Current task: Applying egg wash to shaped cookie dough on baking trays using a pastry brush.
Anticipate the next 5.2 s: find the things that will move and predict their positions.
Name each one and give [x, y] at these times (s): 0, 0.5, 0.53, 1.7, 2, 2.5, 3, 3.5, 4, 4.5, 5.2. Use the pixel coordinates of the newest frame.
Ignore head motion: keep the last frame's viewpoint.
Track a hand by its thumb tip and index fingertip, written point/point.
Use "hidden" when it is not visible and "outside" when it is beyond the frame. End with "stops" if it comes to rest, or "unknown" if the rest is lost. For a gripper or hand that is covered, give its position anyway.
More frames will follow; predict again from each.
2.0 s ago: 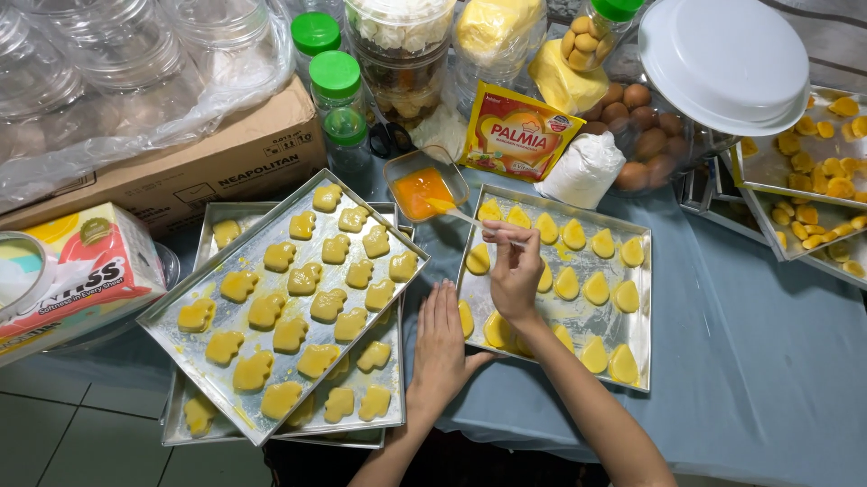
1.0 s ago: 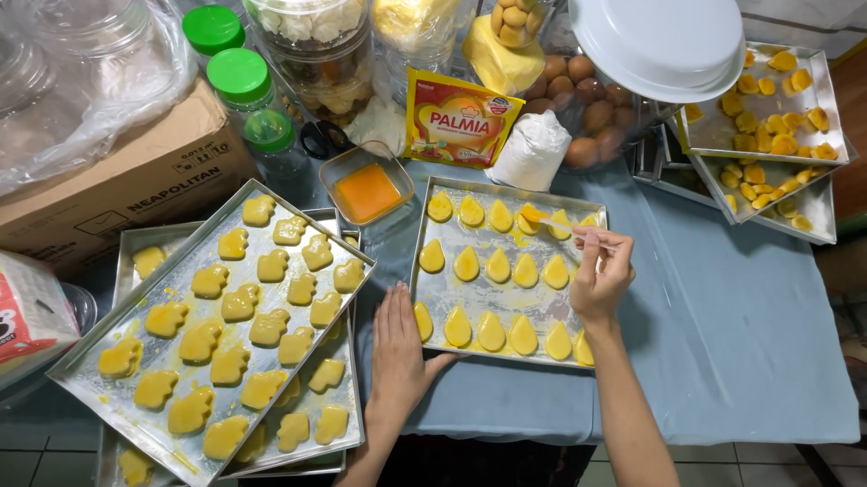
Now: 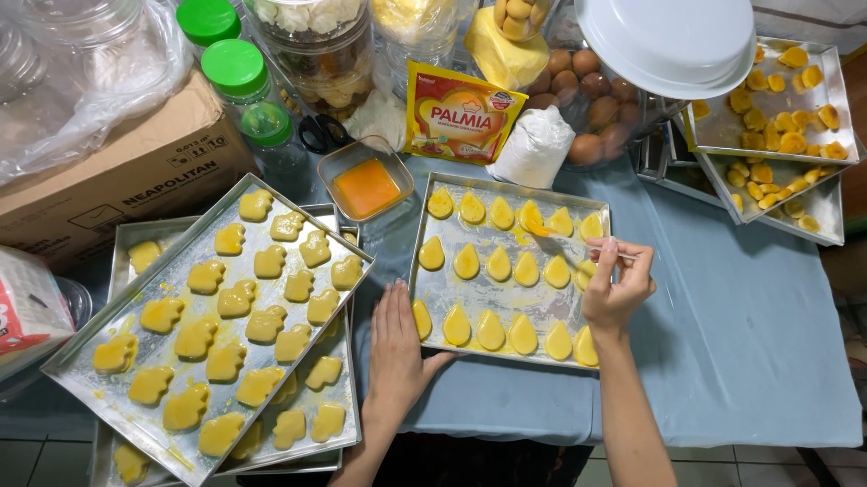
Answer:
pastry brush with yellow head and clear handle: [576, 242] [570, 244] [570, 242] [435, 213] [390, 208] [398, 214] [452, 193] [615, 215] [616, 225] stops
right hand: [613, 243]/[611, 248] [619, 245]/[615, 255] [619, 246]/[615, 255] [488, 220]/[478, 220] [410, 219]/[412, 220] [418, 236]/[418, 231] [514, 214]/[503, 212] [685, 223]/[676, 223] stops

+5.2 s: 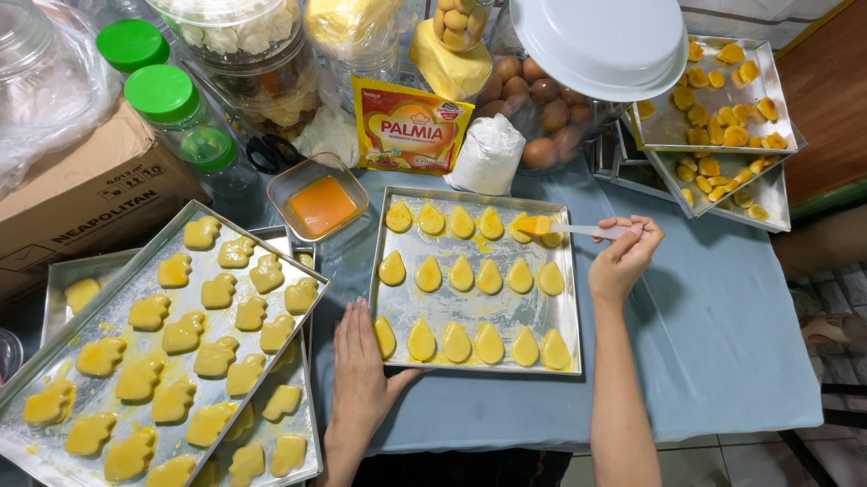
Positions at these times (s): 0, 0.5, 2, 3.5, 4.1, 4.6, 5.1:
right hand: [638, 228]/[632, 224] [643, 230]/[637, 224] [631, 229]/[625, 224] [655, 234]/[647, 229] [633, 233]/[628, 224] [641, 231]/[635, 225] [636, 225]/[628, 221]

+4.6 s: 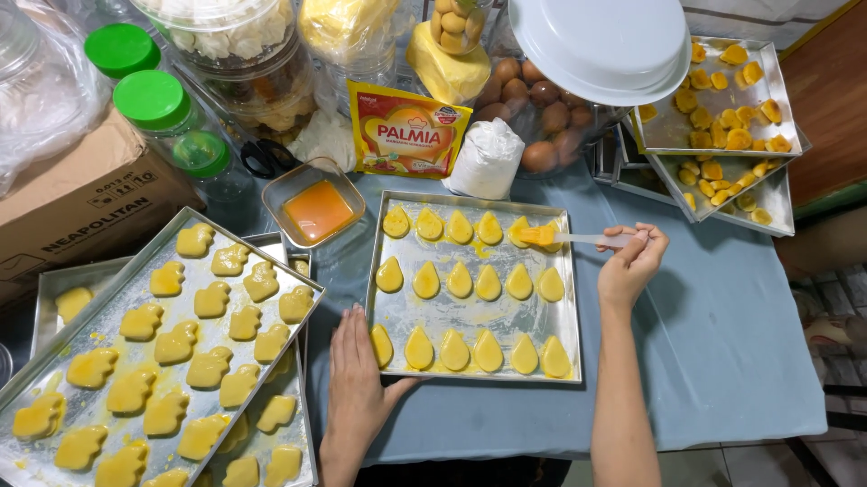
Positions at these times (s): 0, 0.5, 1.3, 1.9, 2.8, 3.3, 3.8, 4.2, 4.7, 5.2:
pastry brush with yellow head and clear handle: [573, 238] [573, 232] [349, 212] [376, 213] [570, 217] [571, 234] [580, 234] [588, 233] [607, 234] [608, 237]
right hand: [642, 237]/[637, 231] [638, 230]/[630, 226] [383, 196]/[381, 191] [421, 212]/[417, 203] [617, 219]/[614, 216] [621, 229]/[617, 224] [635, 232]/[631, 227] [645, 234]/[640, 229] [667, 237]/[664, 234] [664, 235]/[661, 233]

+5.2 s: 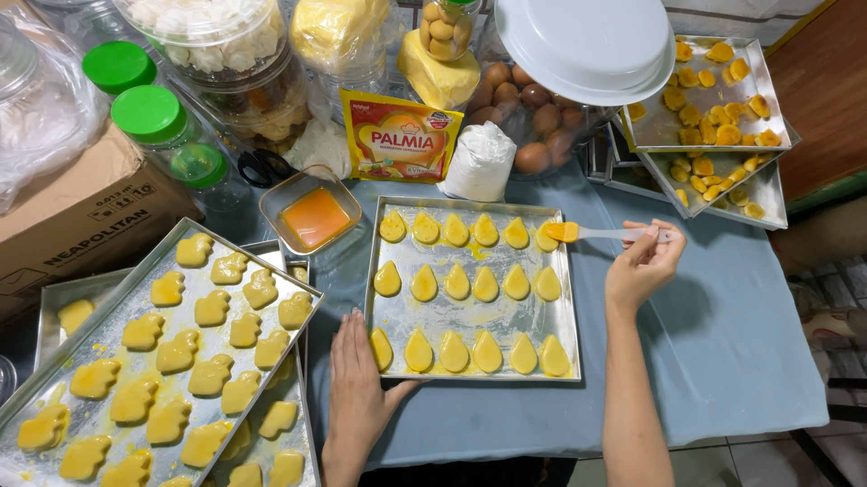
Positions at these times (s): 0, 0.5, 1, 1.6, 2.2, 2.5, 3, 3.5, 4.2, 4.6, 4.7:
pastry brush with yellow head and clear handle: [601, 234] [607, 231] [467, 218] [358, 202] [423, 219] [569, 216] [594, 240] [592, 241] [594, 250] [599, 245] [597, 244]
right hand: [656, 230]/[653, 228] [664, 236]/[662, 230] [523, 204]/[523, 197] [400, 196]/[395, 184] [473, 225]/[472, 211] [621, 232]/[621, 227] [643, 247]/[643, 241] [636, 244]/[633, 242] [645, 260]/[644, 254] stops

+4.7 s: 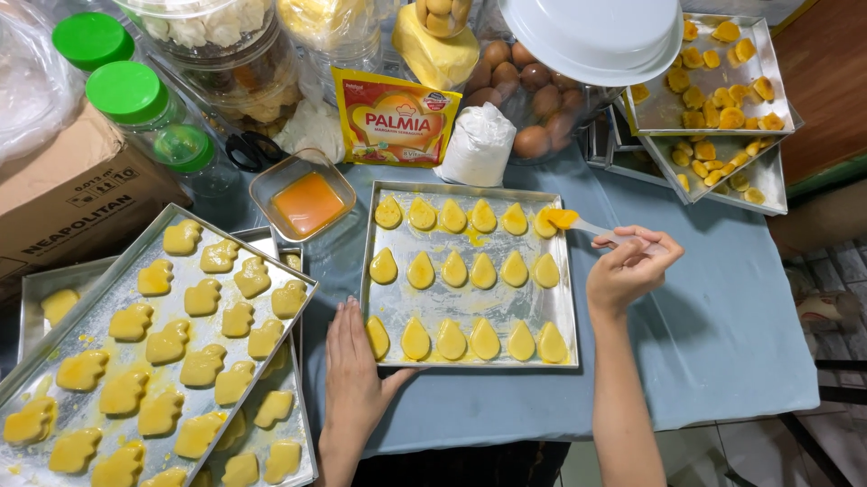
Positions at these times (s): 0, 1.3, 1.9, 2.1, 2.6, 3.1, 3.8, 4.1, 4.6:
pastry brush with yellow head and clear handle: [596, 230] [535, 224] [333, 212] [343, 218] [435, 211] [576, 234] [576, 250] stops
right hand: [644, 242]/[644, 239] [592, 213]/[597, 215] [367, 207]/[373, 213] [377, 216]/[386, 224] [490, 217]/[493, 224] [612, 248]/[617, 257] [603, 254]/[607, 263] [615, 263]/[618, 276] [607, 257]/[611, 265]

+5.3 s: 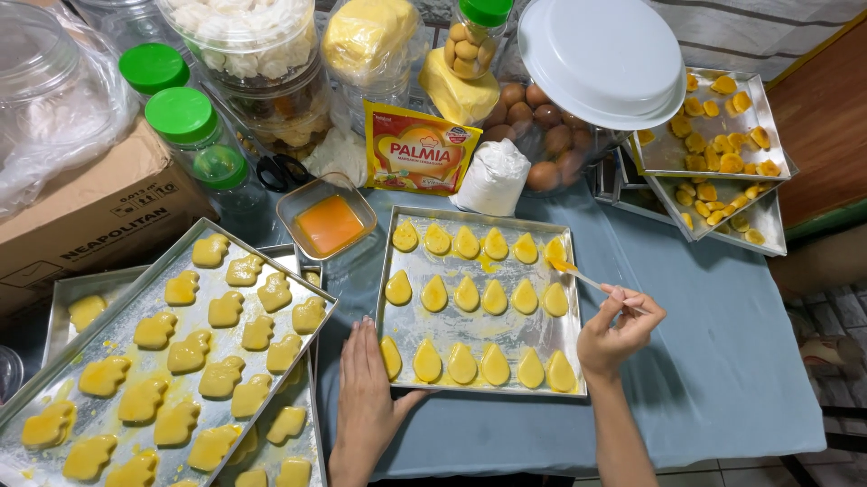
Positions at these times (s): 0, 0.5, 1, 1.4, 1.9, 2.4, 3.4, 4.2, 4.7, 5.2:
pastry brush with yellow head and clear handle: [591, 281] [579, 266] [514, 250] [512, 289] [546, 264] [536, 265] [500, 254] [352, 258] [363, 243] [526, 269]
right hand: [623, 296]/[626, 305] [639, 283]/[627, 276] [544, 254]/[531, 253] [547, 273]/[536, 271] [597, 271]/[584, 273] [585, 279]/[571, 278] [571, 269]/[551, 266] [382, 286]/[369, 280] [406, 272]/[390, 246] [594, 273]/[572, 270]

